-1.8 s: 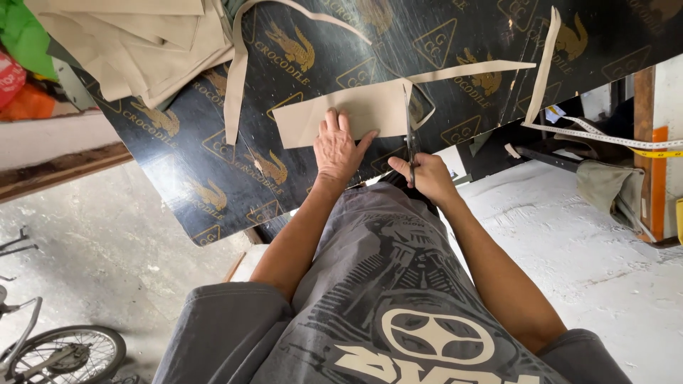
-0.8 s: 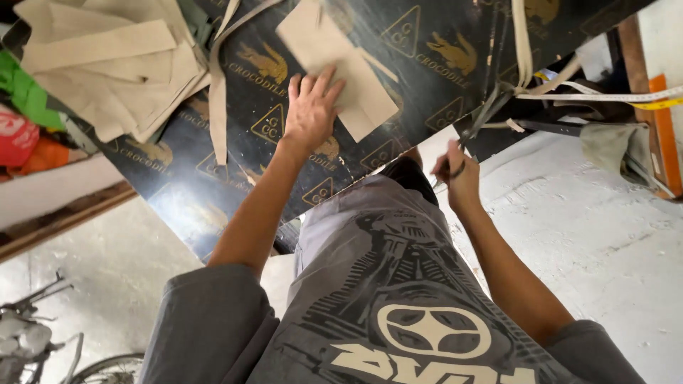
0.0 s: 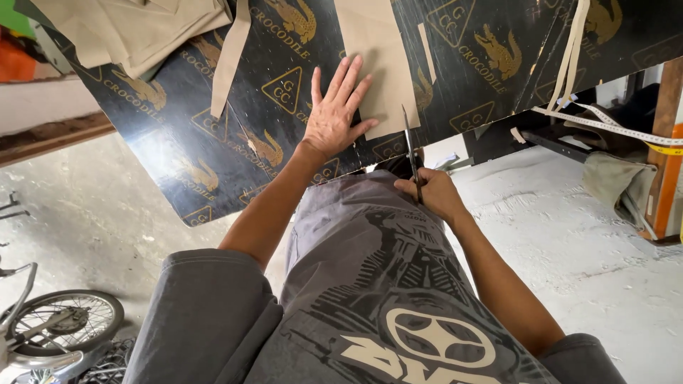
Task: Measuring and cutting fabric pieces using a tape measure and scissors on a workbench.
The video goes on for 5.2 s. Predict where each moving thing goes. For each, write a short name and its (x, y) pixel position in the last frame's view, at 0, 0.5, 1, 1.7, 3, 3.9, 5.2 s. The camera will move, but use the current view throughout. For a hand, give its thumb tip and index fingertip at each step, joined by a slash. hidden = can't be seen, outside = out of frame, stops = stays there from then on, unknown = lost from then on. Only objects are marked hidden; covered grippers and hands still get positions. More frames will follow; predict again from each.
metal tailor's scissors: (412, 158) (409, 156) (405, 148) (401, 133) (396, 99) (433, 92) (435, 148)
rectangular beige fabric piece: (377, 59) (378, 65) (379, 70) (379, 66) (379, 76) (418, 53) (352, 145)
left hand: (380, 121)/(370, 75) (384, 119)/(374, 71) (385, 129)/(372, 77) (385, 134)/(373, 82) (376, 106)/(347, 58) (420, 99)/(429, 55) (374, 142)/(414, 118)
right hand: (394, 183)/(416, 193) (394, 184)/(421, 193) (386, 175)/(402, 184) (384, 158)/(406, 173) (378, 127)/(396, 150) (390, 150)/(408, 147) (418, 198)/(450, 205)

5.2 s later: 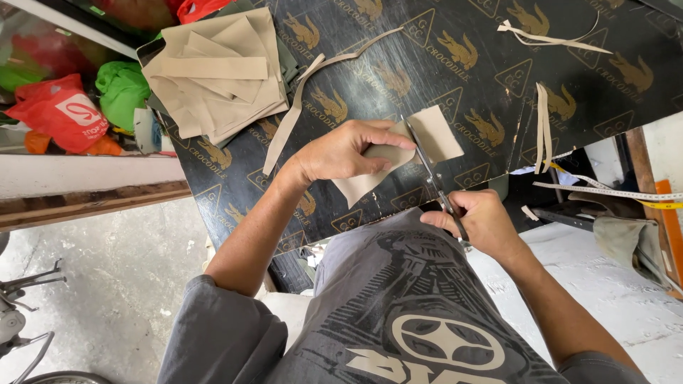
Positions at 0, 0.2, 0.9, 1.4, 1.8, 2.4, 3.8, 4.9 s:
metal tailor's scissors: (435, 181) (441, 159) (424, 188) (462, 101) (458, 97) stops
stack of beige fabric pieces: (217, 75) (217, 75) (207, 67) (219, 74) (240, 84) (254, 79) (275, 65) (436, 116)
folded green fabric stack: hidden hidden hidden (292, 32) (278, 106) stops
L-shaped beige fabric offcut: (435, 132) (435, 132) (435, 132) (435, 132) (345, 168) (361, 186) stops
left hand: (389, 168)/(415, 147) (374, 156)/(396, 134) (201, 90)/(169, 85) (313, 127)/(284, 113) (346, 166)/(354, 155) (249, 87)/(232, 92) (329, 113)/(326, 105) (398, 144)/(415, 82)
right hand: (426, 219)/(452, 226) (426, 199)/(448, 218) (411, 213)/(434, 226) (437, 131)/(464, 137) (298, 130)/(258, 95) (314, 93)/(318, 64) (282, 52)/(312, 83) (402, 119)/(411, 121)

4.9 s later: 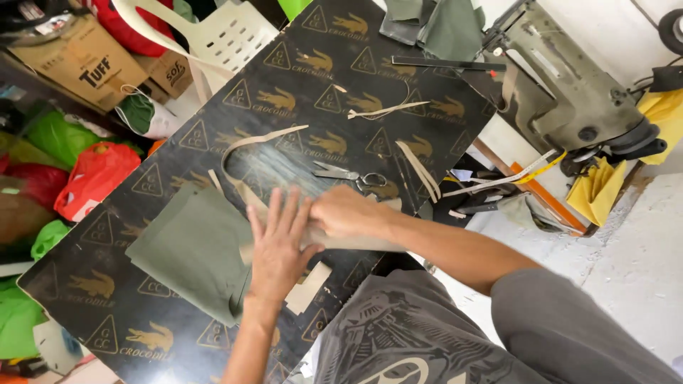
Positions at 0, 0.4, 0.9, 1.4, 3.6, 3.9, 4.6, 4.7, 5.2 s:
metal tailor's scissors: (350, 176) (350, 176) (350, 176) (350, 176) (350, 176) (350, 176) (355, 184) (349, 182) (366, 140)
stack of beige fabric pieces: (336, 229) (418, 179) outside outside hidden hidden hidden hidden hidden
long tapered green fabric panel: (438, 23) (438, 23) (438, 23) (437, 10) hidden (270, 228) (268, 239) (268, 239) (298, 212)
long curved beige fabric strip: (229, 160) (229, 160) (229, 160) (229, 160) (271, 251) hidden hidden hidden hidden
L-shaped beige fabric offcut: (308, 288) (308, 288) (308, 288) hidden (349, 313) hidden hidden hidden hidden
left hand: (321, 247)/(309, 199) (377, 182)/(360, 188) (477, 14)/(459, 22) outside (328, 282)/(313, 263) (419, 277)/(413, 267) (429, 253)/(421, 247) (365, 257)/(355, 252) (303, 259)/(299, 249)
right hand: (314, 226)/(322, 223) (409, 171)/(424, 171) outside outside unknown

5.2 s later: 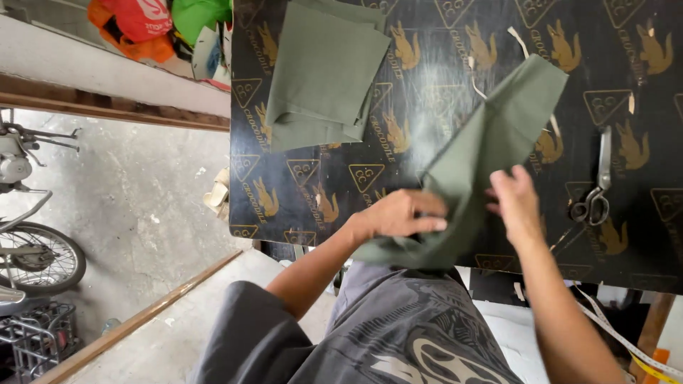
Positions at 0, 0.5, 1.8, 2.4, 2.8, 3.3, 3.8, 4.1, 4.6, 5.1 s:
metal tailor's scissors: (601, 183) (601, 183) (635, 187) (666, 201) stops
folded green fabric stack: (326, 75) (304, 60) (314, 106) stops
long tapered green fabric panel: (470, 171) (483, 187) (367, 127) (419, 167) (424, 187) (433, 190) (444, 189) (450, 185) (450, 182) (463, 188)
left hand: (435, 212)/(439, 199) (345, 104)/(325, 72) (232, 216)/(218, 211) (465, 250)/(459, 221) (368, 260)/(373, 232) (347, 234)/(346, 230) (314, 207)/(308, 211) (303, 199)/(298, 207) (305, 193)/(299, 200) (475, 232)/(480, 208)
right hand: (487, 178)/(516, 169) (498, 186)/(506, 190) (618, 216)/(629, 198) (552, 234)/(557, 206) (535, 280)/(528, 247) (558, 244)/(564, 245) (566, 226)/(582, 243) (580, 221)/(590, 237) (578, 212)/(593, 224) (483, 233)/(491, 213)

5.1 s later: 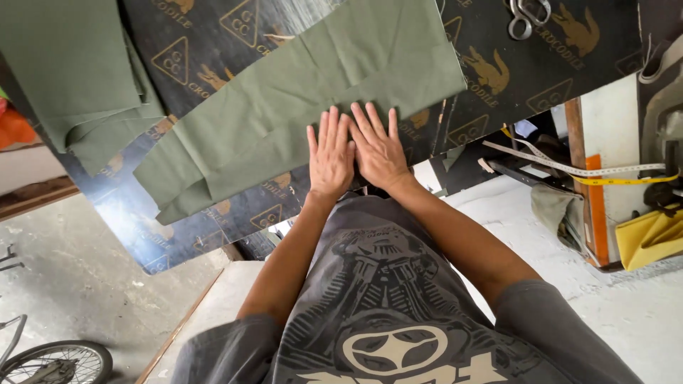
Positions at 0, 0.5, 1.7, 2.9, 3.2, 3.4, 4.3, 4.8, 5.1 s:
yellow and white tape measure: (592, 174) (592, 174) (592, 174) (631, 136) (536, 159) (500, 160) (451, 147) (448, 149) (362, 114)
left hand: (350, 144)/(340, 117) (263, 176)/(245, 153) (208, 177)/(206, 178) (496, 145)/(495, 153) (447, 63)/(464, 59) (386, 42)/(403, 33) (441, 80)/(432, 87) (441, 79)/(433, 87) (334, 130)/(327, 135)
right hand: (354, 142)/(347, 117) (421, 110)/(432, 76) (423, 56)/(424, 45) (568, 160)/(561, 167) (509, 191)/(504, 190) (511, 199)/(506, 202) (476, 129)/(472, 117) (457, 128)/(454, 113) (450, 118)/(446, 108)

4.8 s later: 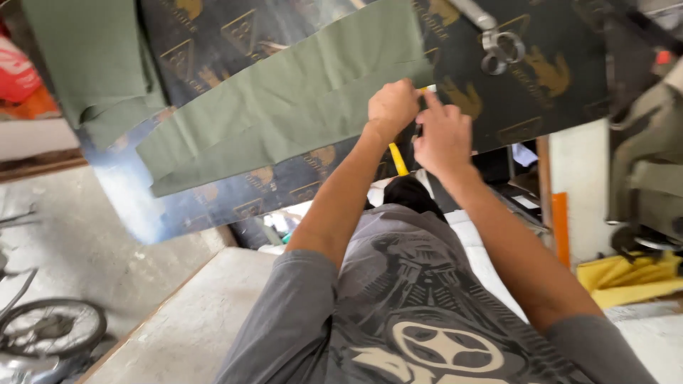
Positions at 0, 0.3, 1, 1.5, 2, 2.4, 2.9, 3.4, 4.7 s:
yellow and white tape measure: (398, 158) (313, 117) (291, 132) (296, 146) (298, 140) (250, 143) (210, 150) (194, 150) (244, 146)
small red tailor's chalk: (662, 59) (662, 59) (662, 59) (656, 57) (425, 122) (259, 169) (255, 161) (203, 180) (393, 118)
left hand: (416, 93)/(410, 100) (309, 129)/(305, 133) (185, 180)/(180, 184) (182, 181)/(176, 191) (182, 181)/(178, 187) stops
right hand: (423, 141)/(421, 126) (415, 131)/(412, 121) (427, 123)/(423, 124) (655, 62)/(663, 63) (605, 84)/(615, 76) (271, 169)/(271, 161) (261, 161)/(264, 156) (217, 179)/(213, 177) (400, 121)/(400, 121)

